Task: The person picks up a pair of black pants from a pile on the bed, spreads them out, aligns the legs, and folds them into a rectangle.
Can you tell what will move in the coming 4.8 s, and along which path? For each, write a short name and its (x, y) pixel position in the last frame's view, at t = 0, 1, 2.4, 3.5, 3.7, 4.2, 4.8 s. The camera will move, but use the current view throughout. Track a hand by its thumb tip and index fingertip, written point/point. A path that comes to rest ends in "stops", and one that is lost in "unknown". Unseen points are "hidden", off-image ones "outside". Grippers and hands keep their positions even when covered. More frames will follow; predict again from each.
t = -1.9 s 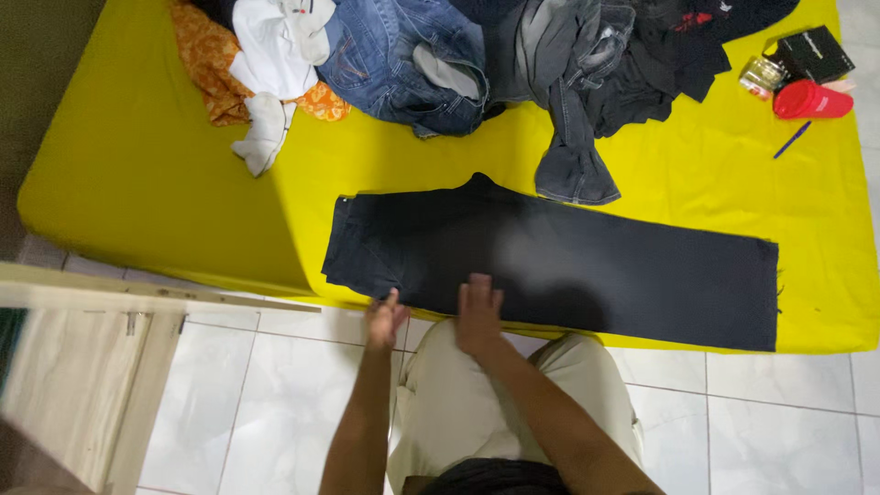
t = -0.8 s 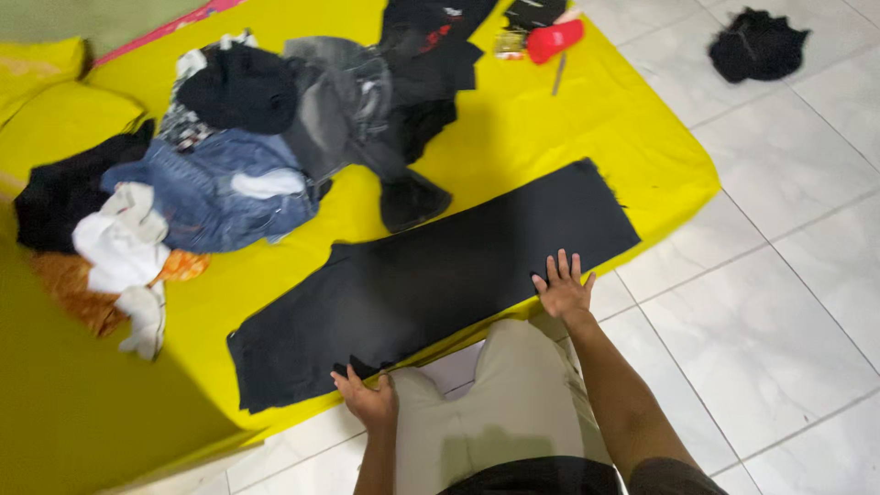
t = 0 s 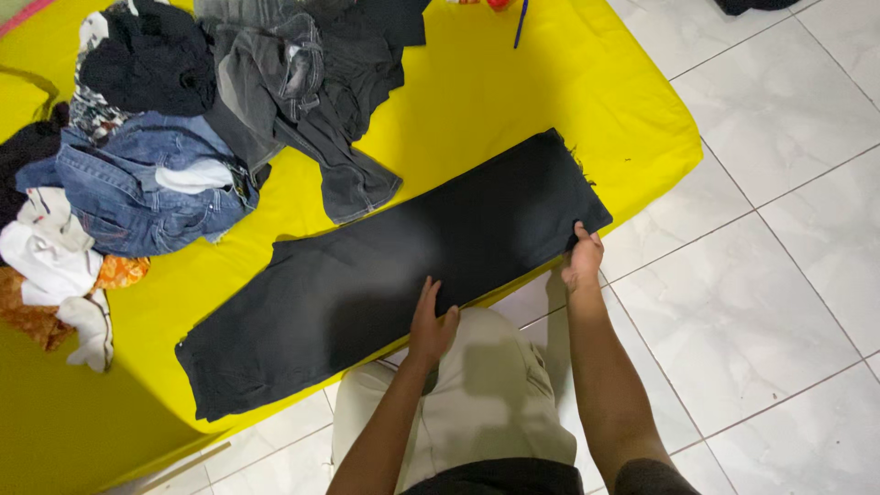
black pants: (396, 275) (354, 296) stops
left hand: (454, 307)/(435, 281) (413, 257)/(404, 253) (437, 267)/(411, 241) (447, 274)/(409, 247) (444, 290)/(404, 267) (447, 311)/(404, 283) (446, 321)/(414, 288)
right hand: (577, 223)/(578, 216) (461, 307)/(453, 269) (438, 274)/(445, 244) (464, 295)/(489, 258) (441, 269)/(463, 233) (415, 253)/(433, 218) (409, 277)/(416, 241)

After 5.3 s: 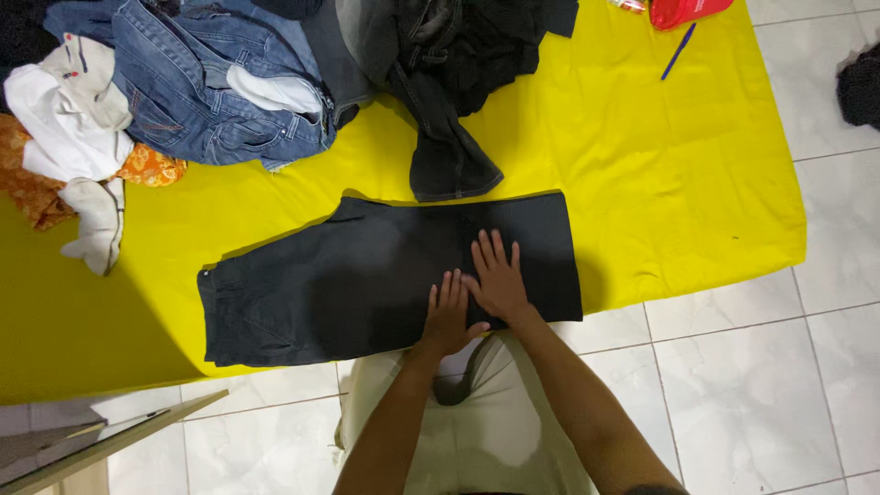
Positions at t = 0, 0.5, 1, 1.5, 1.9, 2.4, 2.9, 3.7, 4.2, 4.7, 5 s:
black pants: (399, 279) (399, 279) (399, 279) (399, 279) (413, 274) (419, 273) (378, 272) (347, 268) (351, 269) stops
left hand: (488, 325)/(461, 279) (486, 319)/(462, 274) (491, 321)/(463, 275) (491, 318)/(467, 277) (492, 307)/(463, 277) (497, 259)/(479, 235) (457, 204)/(457, 202) (381, 234)/(399, 229) (382, 217)/(420, 214) (374, 238)/(396, 241) (388, 244)/(397, 248)
right hand: (464, 277)/(477, 242) (466, 282)/(485, 247) (472, 283)/(484, 248) (543, 316)/(566, 286) (572, 295)/(583, 286) (575, 293)/(575, 280) (516, 320)/(527, 295) (417, 341)/(422, 310) (463, 293)/(479, 275) (464, 287)/(481, 282) (465, 285)/(468, 281)

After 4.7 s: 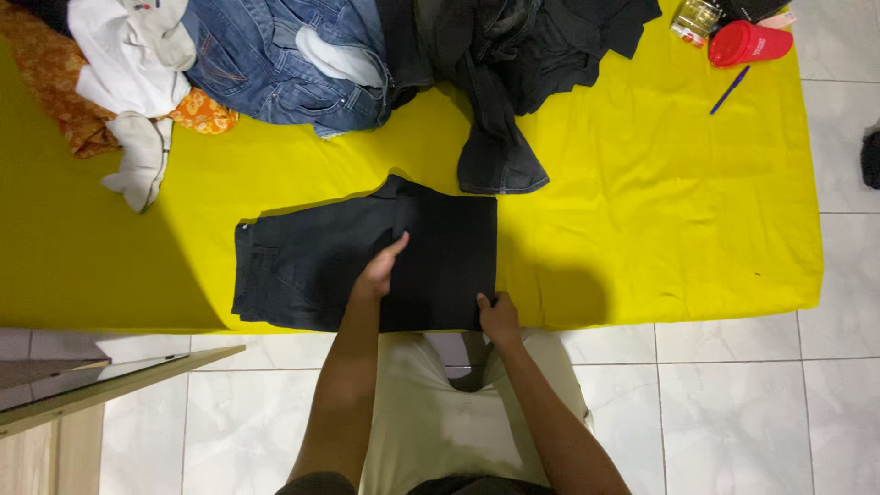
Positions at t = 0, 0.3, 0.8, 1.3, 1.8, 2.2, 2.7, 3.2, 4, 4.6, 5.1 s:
black pants: (374, 258) (374, 260) (414, 270) stops
left hand: (400, 234)/(418, 241) (412, 242)/(417, 248) (451, 259)/(438, 250) (437, 259)/(425, 248) (465, 269)/(448, 237) (467, 273)/(443, 237) (468, 268)/(443, 232) (526, 300)/(530, 263) (525, 283)/(519, 242) (496, 276)/(479, 232) (467, 291)/(452, 256)
right hand: (480, 295)/(495, 294) (484, 293)/(485, 290) (522, 303)/(534, 301) (511, 306)/(533, 291) (473, 291)/(492, 263) (467, 245)/(491, 213) (480, 337)/(497, 302) (479, 353)/(493, 320) (479, 353)/(495, 313) stops

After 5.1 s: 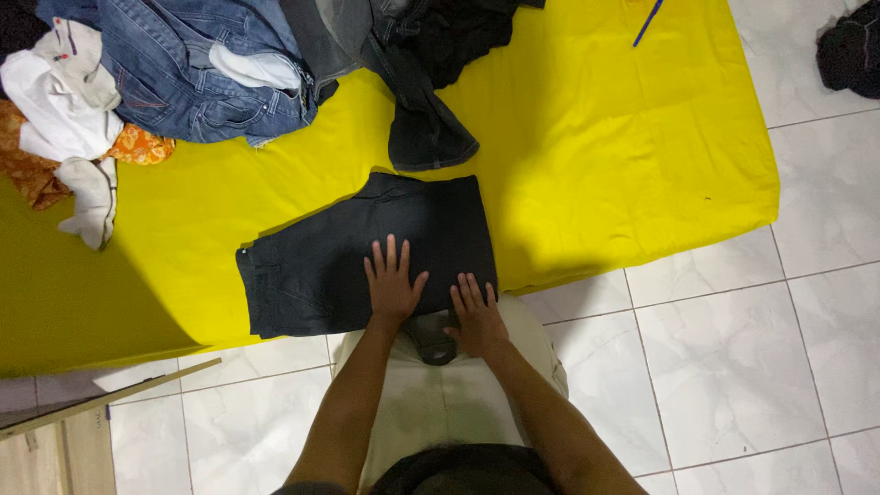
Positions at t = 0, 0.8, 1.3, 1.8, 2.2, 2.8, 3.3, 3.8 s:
left hand: (426, 273)/(405, 242) (426, 242)/(393, 210) (425, 292)/(394, 260) (424, 241)/(382, 207) (430, 240)/(392, 204) (471, 258)/(468, 210) (411, 244)/(387, 211) (412, 286)/(367, 251)

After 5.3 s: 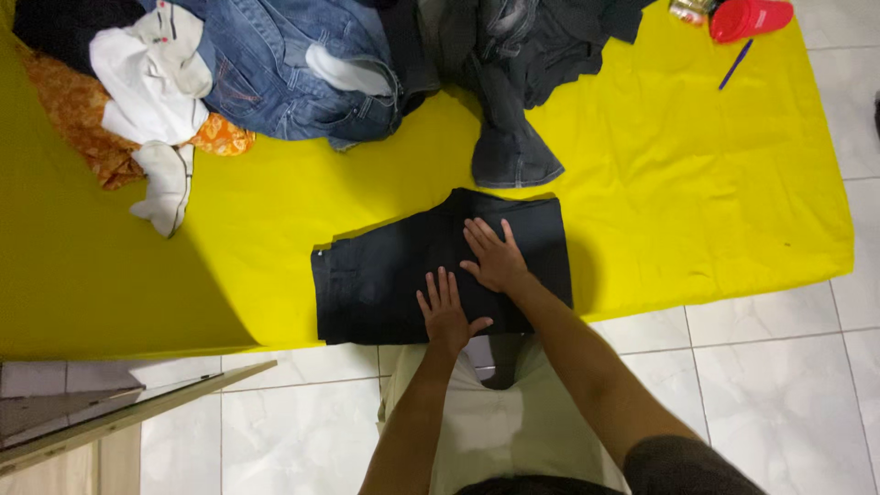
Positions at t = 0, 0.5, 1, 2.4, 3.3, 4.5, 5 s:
black pants: (448, 272) (448, 272) (465, 286) (624, 305) (555, 332) (499, 278) (501, 275)
left hand: (493, 323)/(447, 275) (489, 323)/(448, 274) (415, 333)/(378, 309) (494, 326)/(463, 301) (513, 285)/(537, 277) (450, 244)/(444, 232) (447, 238)/(429, 233)
right hand: (463, 265)/(468, 230) (529, 299)/(556, 268) (565, 326)/(593, 305) (748, 315)/(759, 306) (553, 400)/(555, 369) (545, 309)/(553, 298) (544, 309)/(553, 300)

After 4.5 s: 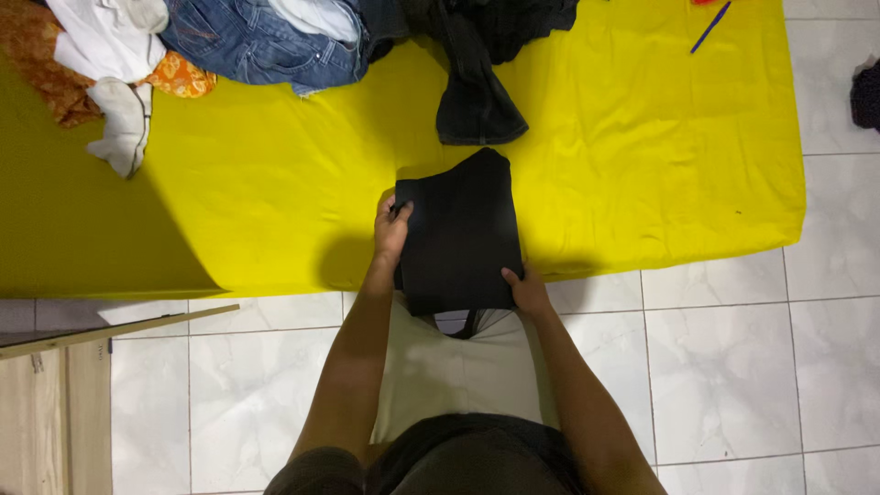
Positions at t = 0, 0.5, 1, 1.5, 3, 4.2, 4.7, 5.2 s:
black pants: (458, 237) (459, 233) (460, 237) (460, 255) (458, 233) (455, 223) stops
left hand: (409, 202)/(404, 191) (405, 196)/(388, 191) (421, 240)/(401, 237) (426, 259)/(412, 259) (404, 209)/(397, 213) (450, 227)/(431, 189) (409, 242)/(396, 244) (416, 243)/(396, 225)
right hand: (504, 268)/(513, 258) (503, 267)/(514, 259) (502, 275)/(514, 257) (506, 285)/(525, 271) (469, 255)/(485, 221) (470, 232)/(497, 197) (514, 257)/(527, 245) (494, 267)/(517, 241)

